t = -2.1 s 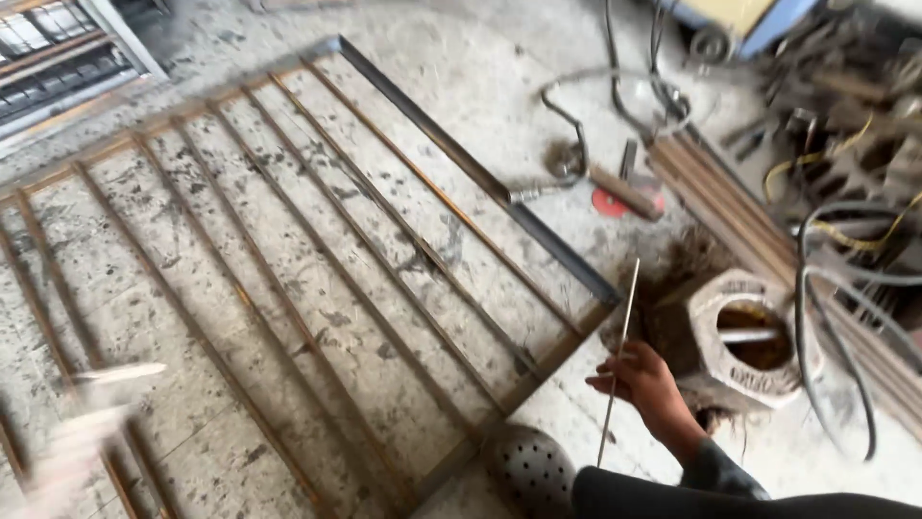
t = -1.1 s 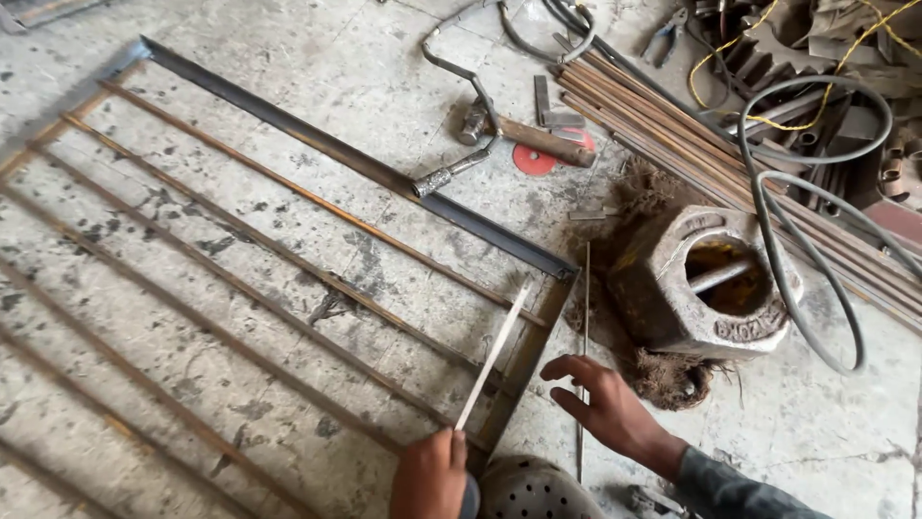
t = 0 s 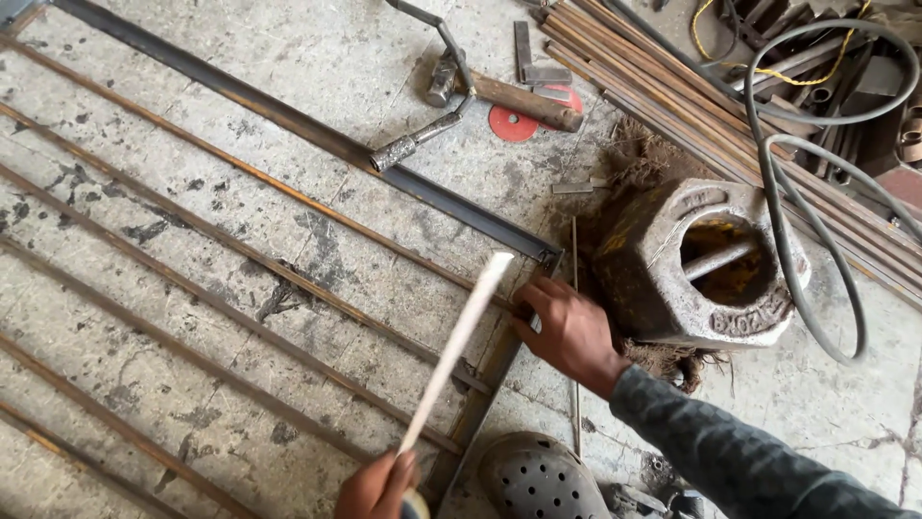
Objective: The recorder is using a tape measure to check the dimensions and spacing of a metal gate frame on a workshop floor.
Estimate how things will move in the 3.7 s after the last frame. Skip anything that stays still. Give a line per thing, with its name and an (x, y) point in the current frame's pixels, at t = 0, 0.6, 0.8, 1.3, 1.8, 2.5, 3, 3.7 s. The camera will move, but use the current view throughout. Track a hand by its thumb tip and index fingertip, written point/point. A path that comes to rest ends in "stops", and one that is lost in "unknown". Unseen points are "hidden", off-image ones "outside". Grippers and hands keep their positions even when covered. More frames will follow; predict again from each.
tape measure: (439, 382) (459, 385) (466, 378) (466, 372) (469, 371) (473, 381) (437, 441) (444, 437)
rusty steel bar: (259, 176) (254, 183) (261, 183) (257, 177) (263, 175) (270, 184) (232, 189) (232, 189)
rusty steel bar: (216, 235) (216, 235) (216, 235) (216, 235) (216, 235) (216, 235) (231, 239) (237, 246)
left hand: (403, 458)/(411, 479) (439, 434)/(439, 469) (450, 416)/(452, 456) (449, 418)/(446, 445) (452, 420)/(449, 437) (454, 424)/(453, 449) (409, 490)/outside (419, 488)/outside
right hand: (516, 322)/(524, 295) (517, 322)/(533, 296) (520, 323)/(533, 299) (520, 322)/(533, 310) (521, 322)/(533, 312) (523, 326)/(533, 303) (487, 396)/(495, 357) (479, 401)/(485, 380)

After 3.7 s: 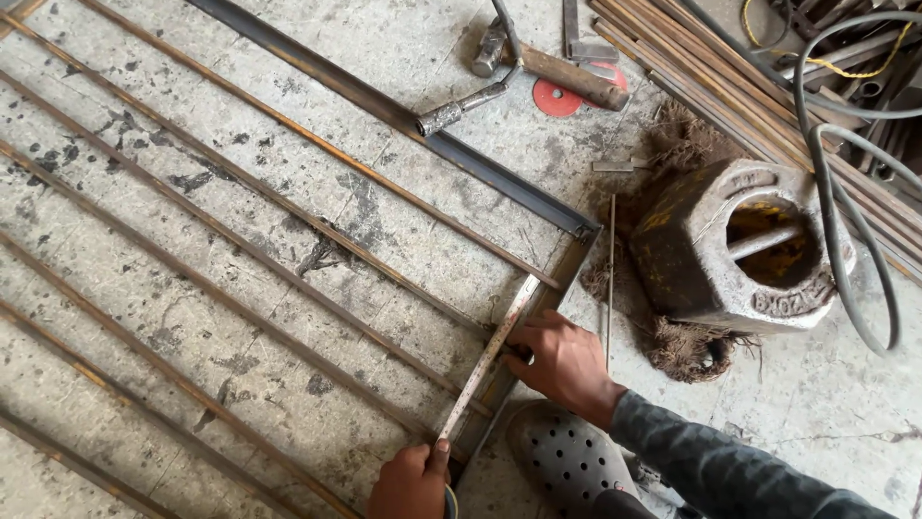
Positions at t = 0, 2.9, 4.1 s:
tape measure: (468, 396) (464, 365) (460, 377)
rusty steel bar: (277, 199) (245, 144) (262, 164)
left hand: (442, 441)/(435, 484) (431, 416)/(413, 448) (435, 424)/(429, 465)
right hand: (509, 360)/(515, 341) (508, 329)/(514, 312) (514, 329)/(518, 325)

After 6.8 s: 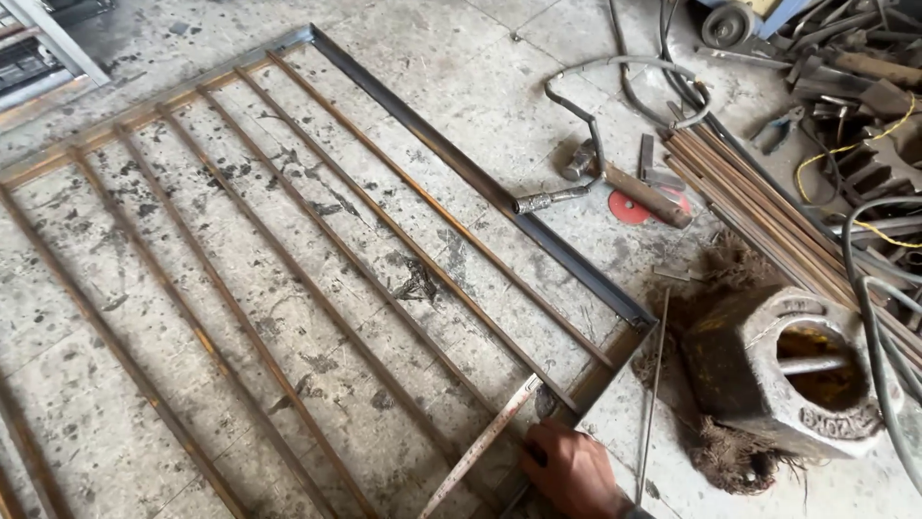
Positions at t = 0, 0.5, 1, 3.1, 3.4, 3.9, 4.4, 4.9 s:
tape measure: hidden hidden (494, 474) (451, 485) stops
rusty steel bar: (377, 213) (377, 213) (377, 213) (385, 227) (384, 228) (377, 235) stops
right hand: (528, 453)/(534, 448) (531, 449)/(535, 443) (587, 423)/(587, 404) (569, 421)/(574, 409) (569, 420)/(574, 405) (522, 472)/(528, 444) (521, 468)/(528, 452) (524, 469)/(531, 454)

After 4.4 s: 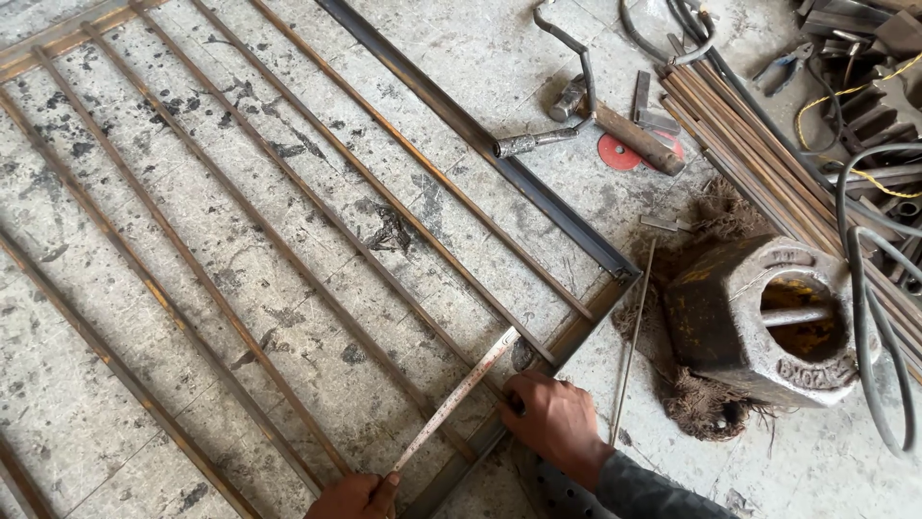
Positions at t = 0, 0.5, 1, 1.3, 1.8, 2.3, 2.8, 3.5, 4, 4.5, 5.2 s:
tape measure: (435, 424) (438, 423) (414, 401) (358, 361) (544, 301) (519, 330) (518, 334) (518, 338) (520, 336) (521, 336) (468, 358)
rusty steel bar: (254, 222) (254, 222) (254, 222) (254, 222) (254, 222) (259, 236) (253, 243) (254, 243) (254, 242) (253, 247) (214, 226)
rusty steel bar: (189, 262) (189, 262) (189, 262) (189, 262) (189, 262) (189, 262) (189, 262) (189, 262) (189, 262) (189, 262) (96, 271)
left hand: (393, 477)/(385, 513) (394, 476)/(386, 515) (390, 484)/(401, 507) (445, 394)/(473, 376) outside (416, 378)/(407, 395) (406, 387)/(406, 406) (411, 389)/(406, 404) (413, 389)/(406, 404) (403, 377)/(405, 411) (329, 464)/(333, 446)
right hand: (505, 410)/(513, 395) (508, 410)/(515, 397) (507, 433)/(507, 421) (477, 413)/(481, 380) (584, 260)/(593, 251) (556, 278)/(564, 269) (552, 284)/(559, 277) (556, 289)/(562, 282) (557, 289)/(564, 280) (559, 290)/(567, 282) (513, 313)/(522, 307)

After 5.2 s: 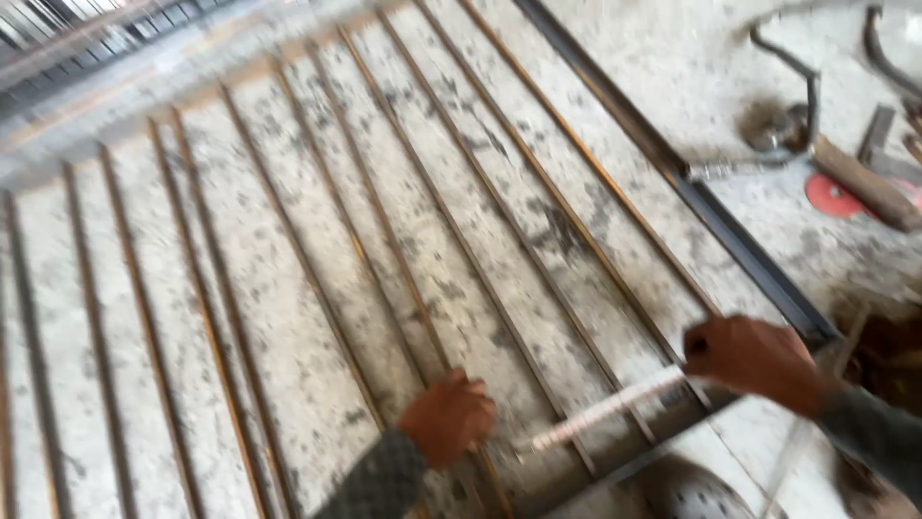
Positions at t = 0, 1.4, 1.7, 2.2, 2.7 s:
tape measure: (627, 398) (628, 413) (626, 415) (623, 416) (619, 416)
rusty steel bar: (389, 239) (408, 244) stops
left hand: (477, 447)/(484, 432) (502, 428)/(501, 429) (501, 418)/(510, 420) (489, 419)/(500, 425) (491, 419)/(498, 425)

